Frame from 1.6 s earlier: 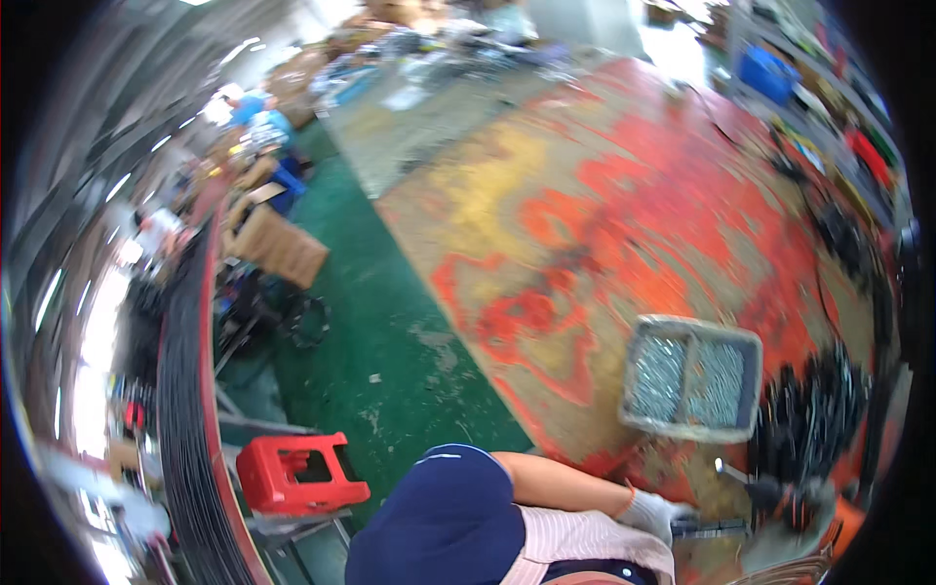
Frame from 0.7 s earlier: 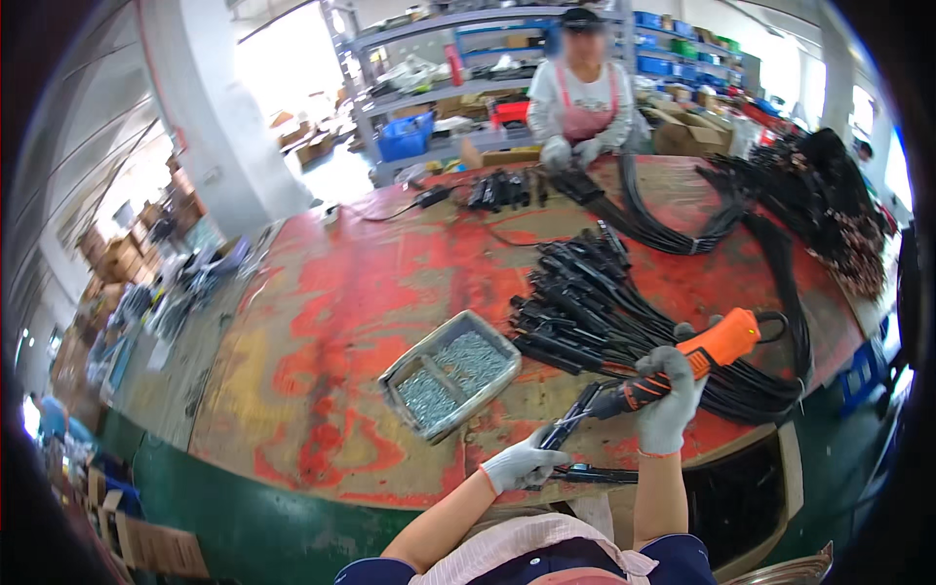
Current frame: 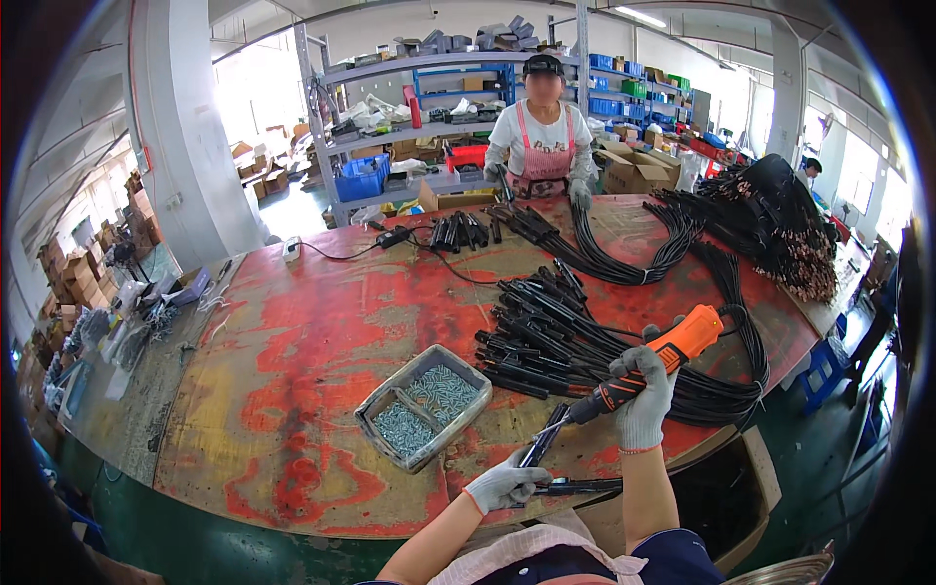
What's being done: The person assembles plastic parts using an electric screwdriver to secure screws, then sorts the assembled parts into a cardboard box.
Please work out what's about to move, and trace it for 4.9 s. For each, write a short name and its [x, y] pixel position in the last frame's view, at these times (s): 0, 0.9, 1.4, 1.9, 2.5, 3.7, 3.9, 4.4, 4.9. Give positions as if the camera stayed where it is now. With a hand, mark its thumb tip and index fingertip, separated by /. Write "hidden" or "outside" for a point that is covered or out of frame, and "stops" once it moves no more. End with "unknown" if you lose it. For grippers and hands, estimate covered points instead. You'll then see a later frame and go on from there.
orange electric screwdriver: [658, 361] [652, 343] [652, 348] [632, 403] [623, 411] [608, 401] [605, 401] [578, 412] [603, 406]
small silver screw: hidden hidden hidden [543, 456] [534, 466] [526, 441] [525, 441] hidden hidden
right hand: [645, 351]/[669, 323] [630, 343]/[654, 318] [647, 343]/[655, 324] [651, 378]/[649, 371] [637, 389]/[637, 384] [605, 404]/[626, 366] [600, 407]/[623, 367] [572, 420]/[602, 378] [583, 411]/[618, 369]

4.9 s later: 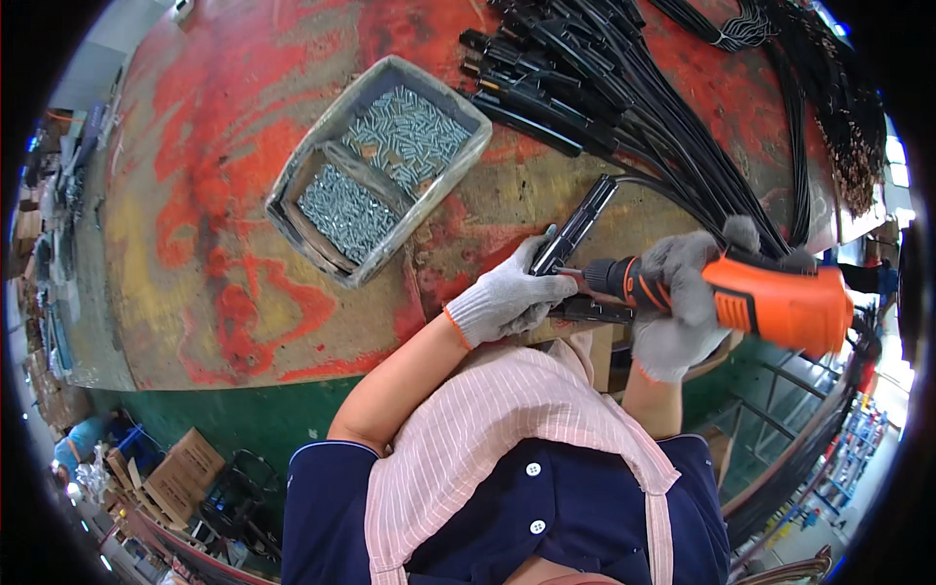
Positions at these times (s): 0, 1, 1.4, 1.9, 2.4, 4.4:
orange electric screwdriver: [724, 295] [725, 160] stops
black plastic clamp with cable: [591, 310] [591, 310] [573, 292] [576, 267] [568, 291] [616, 272]
left hand: [573, 283]/[559, 253] [541, 92]/[565, 43] [493, 324]/[504, 311] [487, 283]/[496, 261] [499, 294]/[506, 260] [593, 248]/[611, 225]
right hand: [674, 259]/[745, 209] [687, 202]/[699, 167] [615, 308]/[614, 286] [629, 288]/[637, 254] [613, 264]/[602, 254] [675, 177]/[664, 164]

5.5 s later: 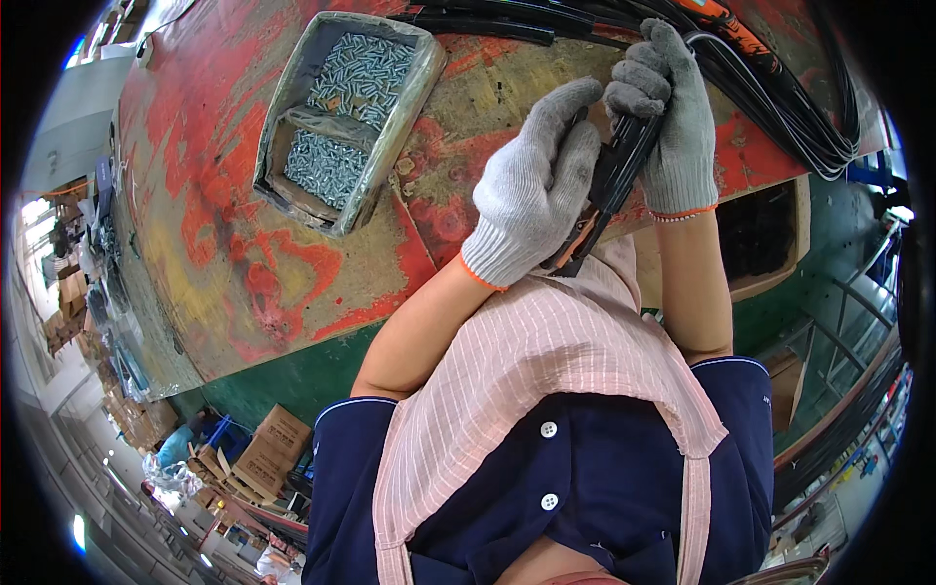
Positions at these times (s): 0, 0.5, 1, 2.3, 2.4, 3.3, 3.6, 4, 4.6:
orange electric screwdriver: [728, 28] [728, 28] [728, 28] [806, 20] [809, 29] [634, 49] [689, 43] [734, 87] [744, 97]
black plastic clamp with cable: [614, 175] [610, 172] [612, 167] [592, 188] [590, 187] [588, 203] [567, 191] [577, 148] [571, 150]
small silver screw: hidden hidden hidden [521, 169] [521, 169] [523, 167] [525, 166] [575, 205] [559, 201]
left hand: [590, 132]/[585, 85] [585, 125]/[578, 72] [590, 137]/[599, 104] [587, 267]/[565, 210] [592, 263]/[575, 212] [586, 267]/[584, 218] [579, 250]/[571, 197] [582, 235]/[560, 172] [577, 234]/[578, 186]
right hand: [666, 36]/[651, 29] [655, 24]/[658, 62] [650, 25]/[652, 52] unknown

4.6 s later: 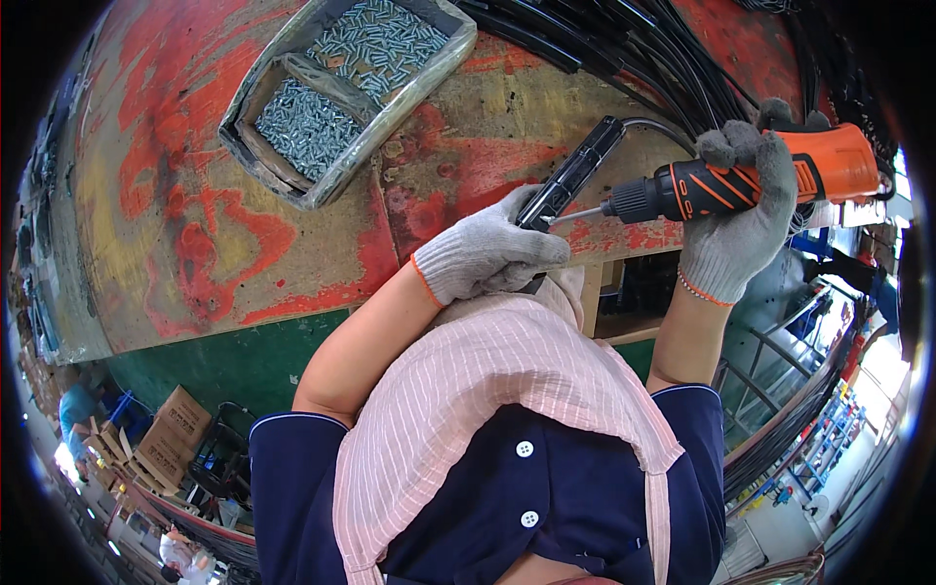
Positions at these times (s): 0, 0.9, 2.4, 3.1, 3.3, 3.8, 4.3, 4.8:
orange electric screwdriver: [749, 175] [756, 288] outside outside outside outside outside outside
black plastic clamp with cable: [569, 175] [576, 180] [558, 207] stops
right hand: [772, 155]/[774, 112] [699, 266]/[777, 225] outside outside outside outside outside outside

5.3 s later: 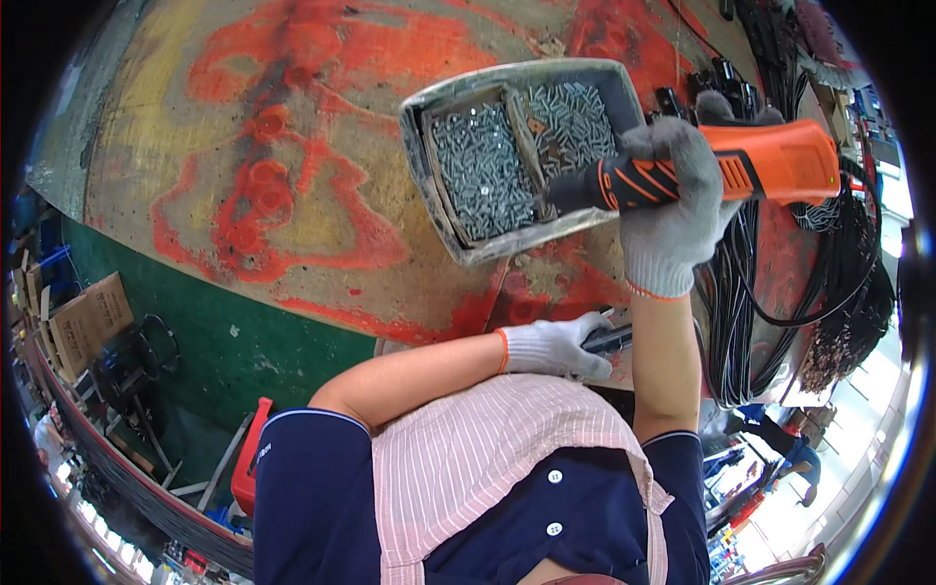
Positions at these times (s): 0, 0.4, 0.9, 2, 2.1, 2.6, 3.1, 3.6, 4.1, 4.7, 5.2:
orange electric screwdriver: [709, 170] [770, 190] [703, 173] [790, 378] [772, 406] [744, 414] [751, 451] [745, 430] [757, 434] [731, 415] [717, 414]
black plastic clamp with cable: [607, 339] [578, 321] [570, 322] [627, 302] [631, 296] [625, 295] [627, 301] [632, 304] [628, 294] [633, 236] [654, 200]
small silver screw: hidden hidden hidden [641, 316] [643, 336] [639, 355] [675, 389] hidden hidden hidden hidden
left hand: [609, 377]/[601, 335] [595, 360]/[600, 316] [590, 369]/[593, 329] [637, 284]/[625, 340] [635, 273]/[636, 315] [643, 278]/[638, 320] [639, 289]/[626, 330] [633, 287]/[632, 328] [642, 293]/[628, 339] [647, 248]/[681, 246] [717, 150]/[741, 153]
right hand: [686, 138]/[706, 107] [741, 164]/[751, 128] [669, 154]/[715, 128] [823, 392]/[846, 367] [794, 419]/[822, 403] [755, 413]/[792, 398] [725, 438]/[803, 426] [729, 399]/[758, 376] [727, 399]/[757, 382] [735, 407]/[749, 402] [717, 408]/[734, 403]

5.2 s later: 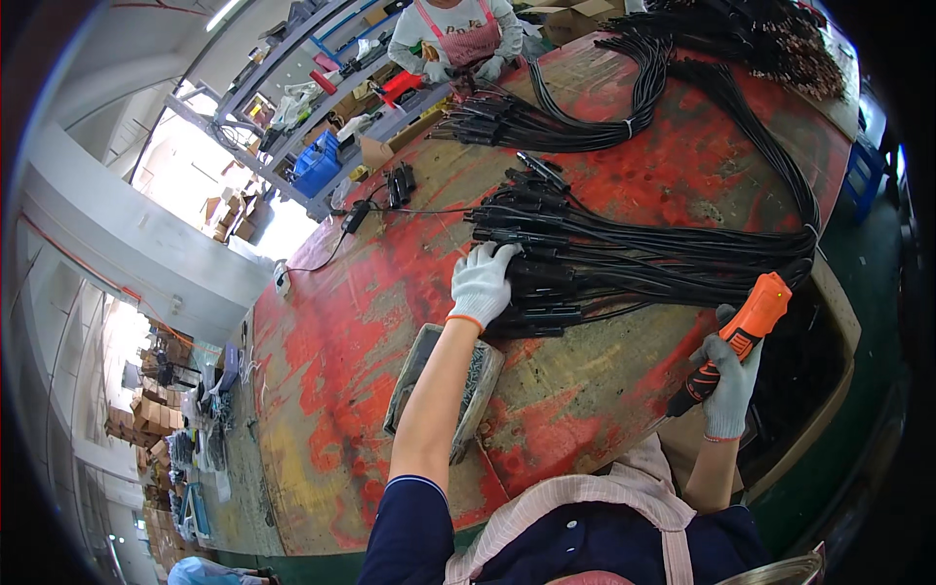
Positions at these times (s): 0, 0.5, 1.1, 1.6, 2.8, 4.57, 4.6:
orange electric screwdriver: [734, 339] [713, 334] [710, 353] [675, 353] [545, 200] [360, 239] [364, 245]
gray two-compartment screw tray: [443, 392] [443, 392] [443, 392] [440, 397] [438, 399] [359, 250] [359, 250]
left hand: [502, 276]/[513, 250] [512, 252]/[502, 238] [507, 375]/[480, 336] [469, 450]/[450, 441] [468, 460]/[449, 462] [389, 300]/[368, 290] [388, 302]/[368, 293]
right hand: [716, 344]/[742, 305] [694, 339]/[715, 303] [685, 362]/[709, 321] [650, 371]/[668, 320] [545, 229]/[550, 186] [368, 227]/[343, 231] [373, 238]/[347, 248]

